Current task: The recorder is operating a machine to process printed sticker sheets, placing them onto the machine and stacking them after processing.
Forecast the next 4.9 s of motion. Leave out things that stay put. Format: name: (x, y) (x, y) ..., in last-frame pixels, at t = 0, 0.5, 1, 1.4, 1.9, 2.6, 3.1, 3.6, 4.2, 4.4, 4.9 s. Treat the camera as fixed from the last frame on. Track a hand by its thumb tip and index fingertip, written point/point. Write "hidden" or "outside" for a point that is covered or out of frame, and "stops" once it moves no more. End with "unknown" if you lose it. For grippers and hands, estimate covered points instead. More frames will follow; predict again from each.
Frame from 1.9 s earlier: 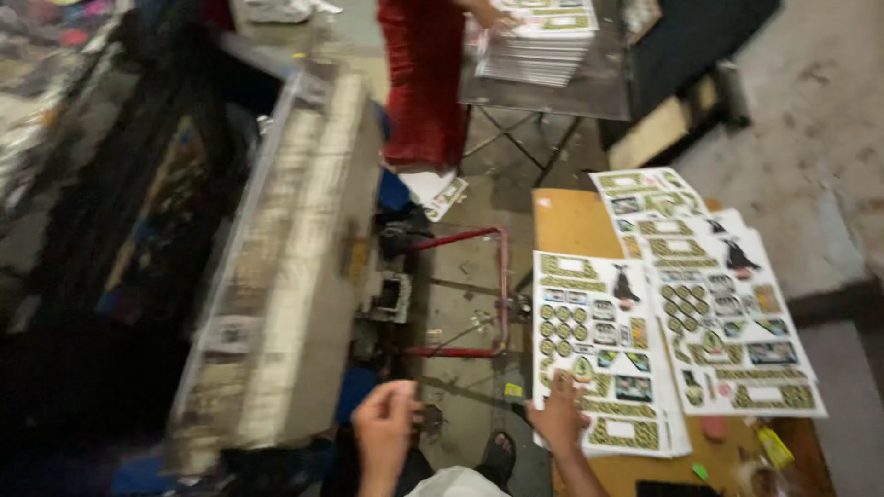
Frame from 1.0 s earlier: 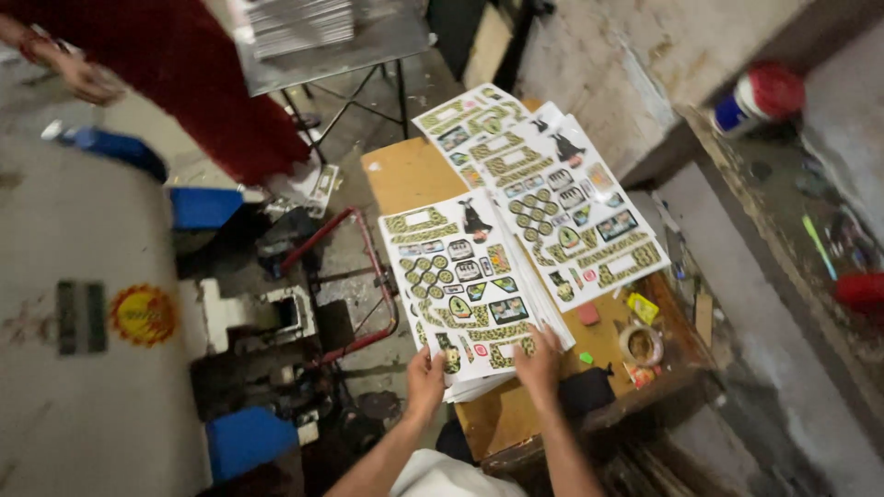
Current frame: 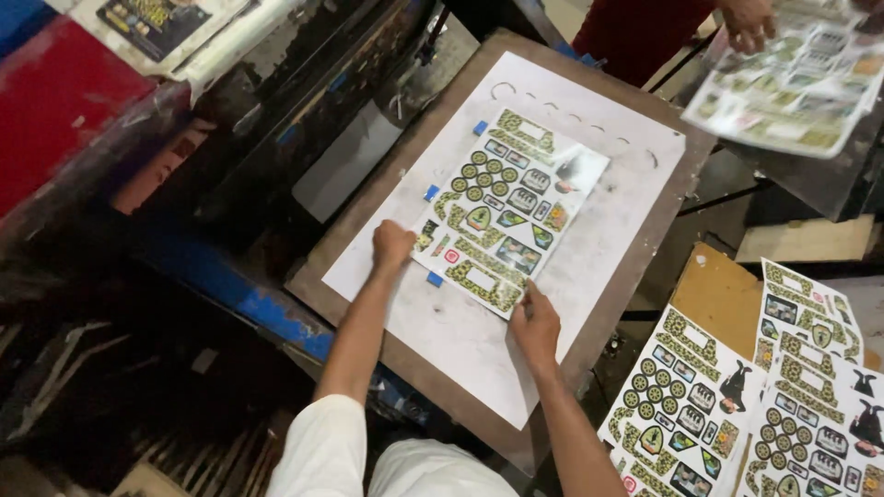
printed sticker sheet: (511, 210) (454, 182) (454, 182) (454, 182) (454, 182) (454, 182) (454, 182) hidden hidden hidden hidden
printed sticker sheet: (680, 411) (680, 411) (680, 411) (691, 454) (637, 278) (483, 207) hidden hidden hidden (826, 64) (826, 64)
printed sticker sheet: hidden hidden hidden hidden (681, 421) (681, 421) (681, 421) (681, 421) (698, 403) (679, 311) (507, 223)
left hand: (412, 230)/(407, 234) (515, 365)/(521, 369) outside (672, 489)/(661, 488) (560, 350)/(563, 354) (375, 240)/(366, 236) (580, 427)/(580, 425) (600, 485)/(594, 472) (673, 453)/(675, 445) (584, 363)/(588, 365) (416, 243)/(410, 243)
right hand: (522, 302)/(532, 276) (600, 452)/(641, 434) (608, 466)/(628, 441) outside (660, 396)/(658, 372) (509, 309)/(521, 283) (616, 460)/(658, 447) (623, 462)/(646, 444) outside/(688, 470) (683, 425)/(684, 396) (519, 305)/(533, 286)

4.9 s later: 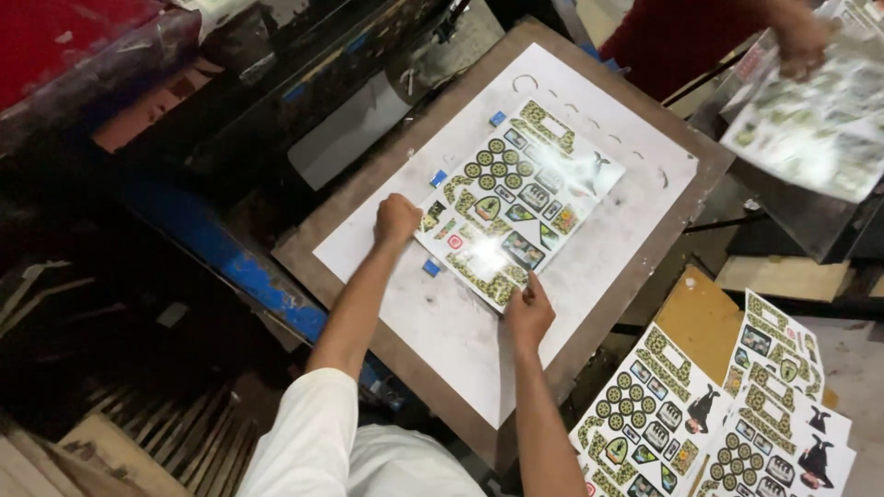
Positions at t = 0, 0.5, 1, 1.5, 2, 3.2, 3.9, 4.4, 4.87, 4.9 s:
printed sticker sheet: (518, 203) outside outside outside outside outside outside outside hidden hidden
printed sticker sheet: (649, 421) (649, 421) (649, 421) (666, 453) (601, 270) hidden hidden (806, 107) stops
printed sticker sheet: hidden hidden hidden hidden (663, 439) (663, 439) (651, 434) (643, 352) (528, 200) (523, 196)
left hand: (419, 212)/(414, 211) (492, 346)/(496, 353) (562, 474)/(561, 466) (636, 486)/(639, 481) (514, 309)/(518, 318) (585, 472)/(601, 445) (585, 460)/(583, 454) (576, 383)/(573, 387) (432, 207)/(429, 210) (426, 201)/(423, 203)
right hand: (516, 289)/(532, 272) (592, 428)/(616, 410) (581, 473)/(601, 451) outside (632, 391)/(629, 365) (575, 453)/(617, 442) (606, 467)/(635, 457) (643, 445)/(643, 421) (523, 290)/(543, 269) (518, 288)/(539, 266)

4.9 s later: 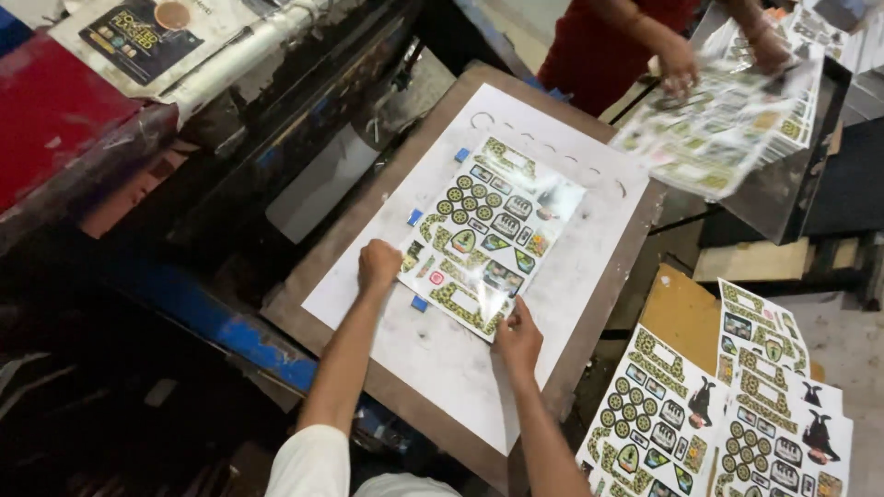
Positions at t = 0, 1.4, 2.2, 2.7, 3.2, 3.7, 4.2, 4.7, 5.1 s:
printed sticker sheet: (490, 235) hidden (747, 111) (747, 111) (747, 111) (747, 111) (747, 111) (747, 111) hidden
printed sticker sheet: (649, 428) (592, 413) (511, 257) (446, 244) hidden hidden hidden (751, 112) (751, 112)
printed sticker sheet: hidden hidden (630, 461) (630, 461) (630, 461) (633, 465) (648, 471) (489, 254) (453, 237)
left hand: (398, 251)/(395, 254) outside (415, 313)/(417, 315) (332, 283)/(329, 284) outside outside outside (392, 293)/(390, 294) (343, 270)/(340, 272)
right hand: (498, 325)/(515, 300) outside (536, 362)/(540, 340) (493, 368)/(497, 342) outside/(578, 481) (577, 495)/(602, 478) outside (502, 352)/(516, 327) (476, 342)/(489, 316)

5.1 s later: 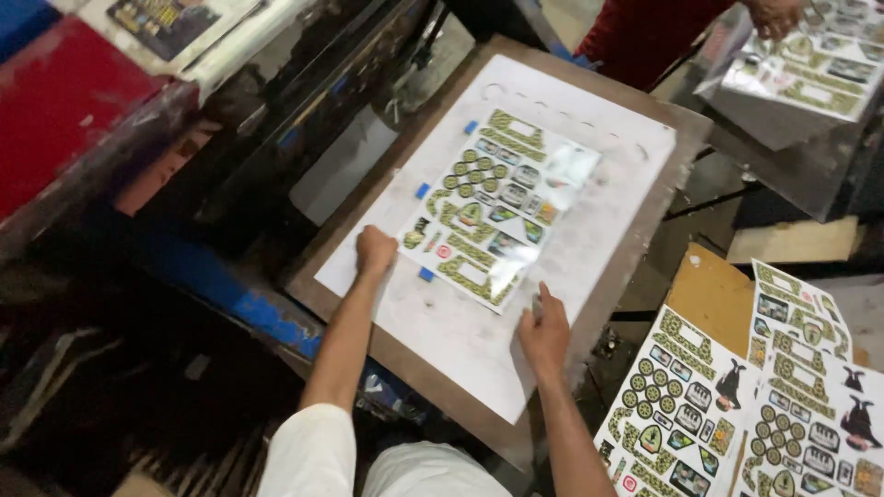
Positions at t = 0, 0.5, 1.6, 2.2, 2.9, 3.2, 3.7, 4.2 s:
printed sticker sheet: (500, 207) hidden hidden (683, 132) (683, 132) hidden hidden hidden
printed sticker sheet: (673, 411) (673, 411) (668, 422) (511, 231) hidden hidden hidden hidden
left hand: (392, 241)/(388, 243) (573, 446)/(573, 443) (663, 466)/(662, 453) (416, 244)/(414, 248) (524, 392)/(524, 387) outside/(579, 492) outside/(606, 452) (673, 466)/(670, 458)
right hand: (533, 310)/(546, 284) (595, 474)/(639, 460) (667, 488)/(662, 470) (518, 301)/(530, 282) (594, 446)/(631, 426) (595, 465)/(623, 440) (627, 470)/(623, 468) (674, 489)/(710, 496)

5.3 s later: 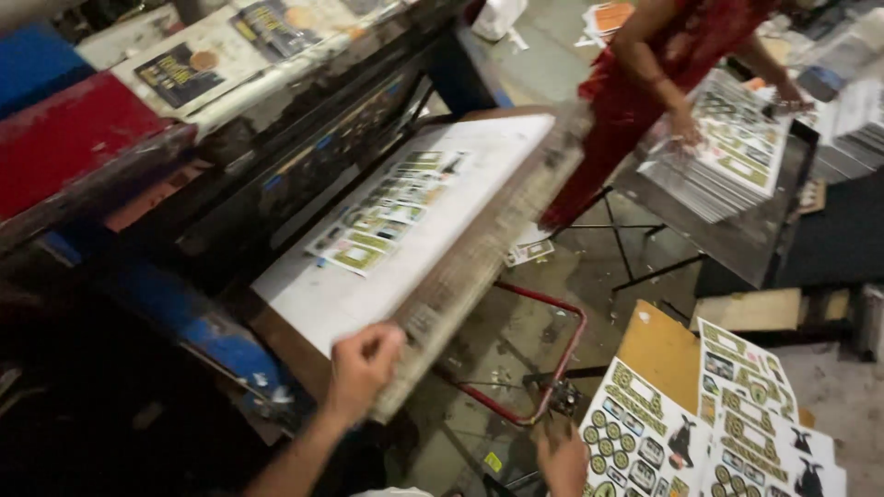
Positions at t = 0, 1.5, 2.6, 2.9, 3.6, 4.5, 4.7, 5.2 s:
printed sticker sheet: (635, 442) (578, 331) hidden hidden hidden (733, 154) stops
printed sticker sheet: hidden (643, 496) (643, 496) (643, 496) outside (436, 278) (420, 261) hidden
left hand: (398, 336)/(403, 346) (496, 386)/(501, 396) (523, 479)/(526, 477) outside outside (346, 298)/(340, 299) (332, 291)/(327, 298) outside
right hand: (541, 436)/(549, 418) (604, 441)/(598, 418) outside outside outside (444, 360)/(461, 336) (497, 403)/(507, 376) outside

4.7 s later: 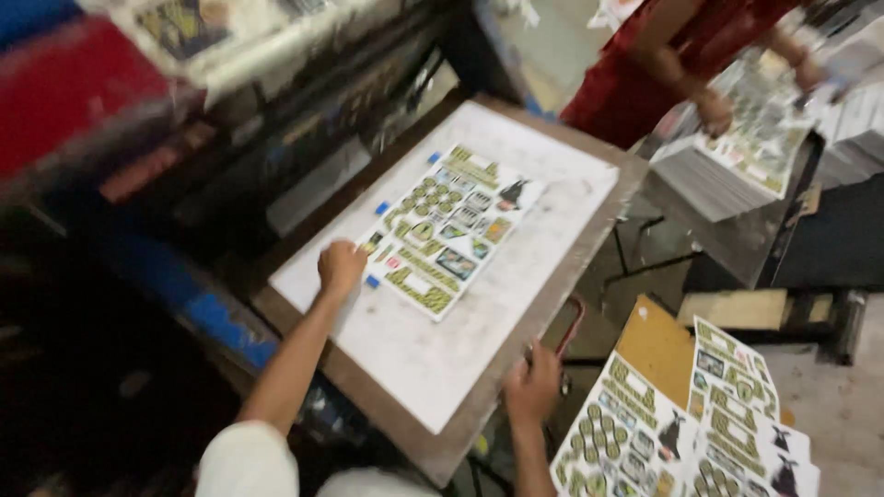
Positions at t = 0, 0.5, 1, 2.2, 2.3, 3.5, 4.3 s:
printed sticker sheet: (449, 228) hidden hidden (719, 132) stops
printed sticker sheet: (622, 442) (622, 442) (617, 474) (489, 238) (487, 239) hidden (448, 196)
printed sticker sheet: hidden hidden hidden (634, 427) (634, 427) (658, 467) (518, 258)
left hand: (364, 252)/(357, 258) outside outside (394, 249)/(390, 252) (390, 254)/(385, 255) outside (431, 298)/(433, 304)
right hand: (521, 363)/(533, 339) outside/(605, 494) outside (498, 317)/(514, 296) (503, 322)/(517, 298) outside (542, 364)/(540, 341)

